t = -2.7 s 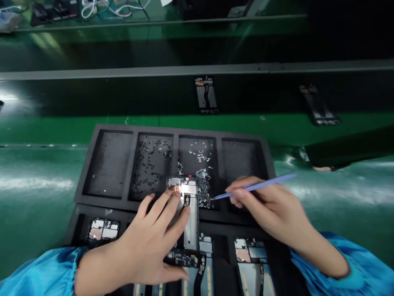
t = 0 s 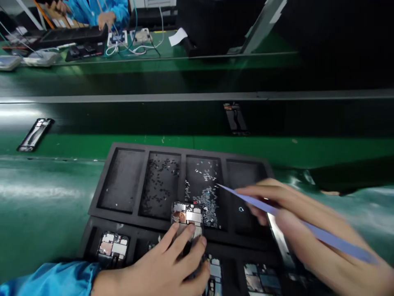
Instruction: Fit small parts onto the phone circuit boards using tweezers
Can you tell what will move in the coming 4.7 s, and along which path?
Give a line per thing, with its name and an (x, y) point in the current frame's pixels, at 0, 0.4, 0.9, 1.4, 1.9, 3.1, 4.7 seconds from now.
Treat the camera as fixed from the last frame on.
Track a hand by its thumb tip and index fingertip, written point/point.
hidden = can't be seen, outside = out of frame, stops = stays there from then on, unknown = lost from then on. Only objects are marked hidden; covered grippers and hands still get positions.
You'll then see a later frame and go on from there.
purple tweezers: (295, 224) (218, 189) (187, 188) (185, 190) (216, 207) (236, 208) (332, 245)
open phone chassis with circuit board: (187, 243) (187, 237) (186, 237) (182, 238) (183, 242) (191, 239) (195, 255)
open phone chassis with circuit board: (282, 240) (282, 240) (282, 240) (282, 240) (282, 240) (282, 240) (320, 246)
left hand: (196, 290)/(207, 262) (196, 279)/(208, 261) (200, 274)/(204, 243) (194, 265)/(190, 228) (173, 226)/(173, 206) (175, 223)/(176, 203) (191, 265)/(173, 222)
right hand: (250, 200)/(228, 194) (201, 191)/(202, 189) (173, 192)/(171, 190) (173, 191)/(174, 193) (192, 197)/(201, 200) (211, 195)/(209, 201) (313, 230)/(308, 240)

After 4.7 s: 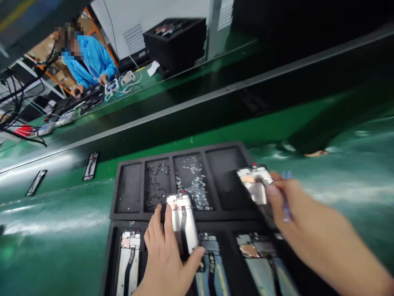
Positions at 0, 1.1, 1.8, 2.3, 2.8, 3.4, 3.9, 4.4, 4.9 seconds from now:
purple tweezers: (286, 197) (180, 224) (203, 169) (203, 170) (192, 176) (184, 183) (183, 184) (179, 176) (181, 178)
open phone chassis with circuit board: (183, 228) (160, 127) (163, 138) stops
open phone chassis with circuit board: (263, 197) (179, 229) (180, 215) stops
left hand: (190, 242)/(166, 208) (172, 130)/(164, 126) (183, 246)/(193, 226) (182, 231)/(193, 225) (183, 243)/(190, 223) (181, 242)/(189, 224) (182, 243)/(189, 224) (180, 242)/(188, 224) (181, 240)/(189, 223)
right hand: (265, 188)/(274, 199) (180, 228)/(177, 226) (186, 173)/(191, 177) (187, 176)/(193, 182) (175, 181)/(179, 189) (171, 190)/(171, 196) (170, 192)/(169, 197) (169, 182)/(169, 191) (171, 185)/(172, 194)

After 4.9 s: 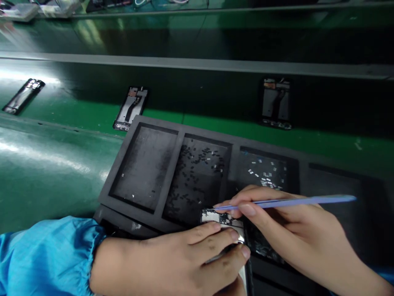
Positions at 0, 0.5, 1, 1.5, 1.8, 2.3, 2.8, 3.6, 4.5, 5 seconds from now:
purple tweezers: (283, 203) (268, 199) (255, 199) (285, 205) (283, 207) (278, 188) (283, 178) outside outside outside
open phone chassis with circuit board: (226, 252) (228, 249) (228, 250) (229, 259) (233, 260) (231, 260) (235, 256) (230, 256) (306, 93) (306, 93)
open phone chassis with circuit board: (130, 109) (130, 109) (130, 109) (130, 109) (130, 109) (130, 109) (130, 109) (130, 109) (193, 92) (323, 248)
left hand: outside/(234, 269) (223, 295)/(248, 278) (223, 294)/(239, 278) (209, 260)/(223, 243) (218, 244)/(215, 217) (212, 245)/(215, 216) (209, 249)/(215, 219) (235, 273)/(209, 194) (188, 111)/(175, 101) (245, 171)/(242, 101)
right hand: (238, 201)/(227, 214) (229, 195)/(225, 198) (217, 196)/(214, 200) (243, 206)/(228, 213) (241, 208)/(228, 216) (247, 191)/(231, 200) (263, 174)/(235, 186) outside/(321, 149) outside/(377, 140) (382, 222)/(340, 206)

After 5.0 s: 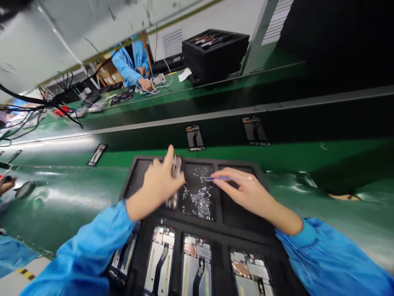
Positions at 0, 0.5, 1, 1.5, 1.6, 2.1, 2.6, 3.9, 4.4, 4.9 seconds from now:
purple tweezers: (222, 178) (224, 198) (221, 208) (183, 174) (179, 175) (180, 177) (191, 166) (181, 181) (191, 180) (191, 181)
open phone chassis with circuit board: (173, 183) (181, 226) (181, 234) (195, 233) (197, 233) (198, 233) (198, 232) (199, 229) (196, 237) (196, 239)
left hand: (180, 173)/(169, 147) (188, 230)/(183, 196) (162, 255)/(179, 202) (171, 253)/(179, 201) (172, 247)/(178, 201) (173, 243)/(177, 201) (172, 244)/(178, 201) (171, 227)/(173, 211) (166, 205)/(169, 193) (167, 205)/(171, 194)
right hand: (213, 180)/(212, 180) (218, 197)/(207, 191) (221, 200)/(204, 198) (172, 178)/(181, 189) (168, 177)/(178, 186) (171, 179)/(178, 189) (179, 170)/(178, 169) (174, 183)/(171, 185) (181, 178)/(183, 187) (184, 179)/(183, 182)

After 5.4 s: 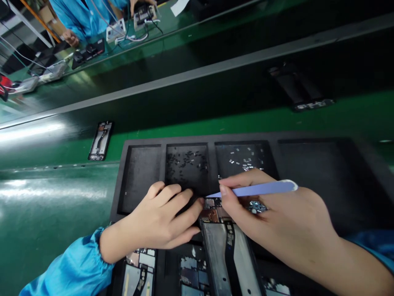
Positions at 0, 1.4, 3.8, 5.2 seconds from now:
purple tweezers: (251, 191) (254, 159) (388, 140) hidden
open phone chassis with circuit board: (229, 249) (236, 246) (202, 106) (202, 106)
open phone chassis with circuit board: (100, 141) (100, 141) (104, 125) (227, 245)
left hand: (196, 227)/(198, 202) (196, 225)/(201, 201) (92, 130)/(77, 124) (246, 292)/(274, 277)
right hand: (227, 184)/(223, 189) (233, 160)/(233, 171) (190, 190)/(176, 167) unknown

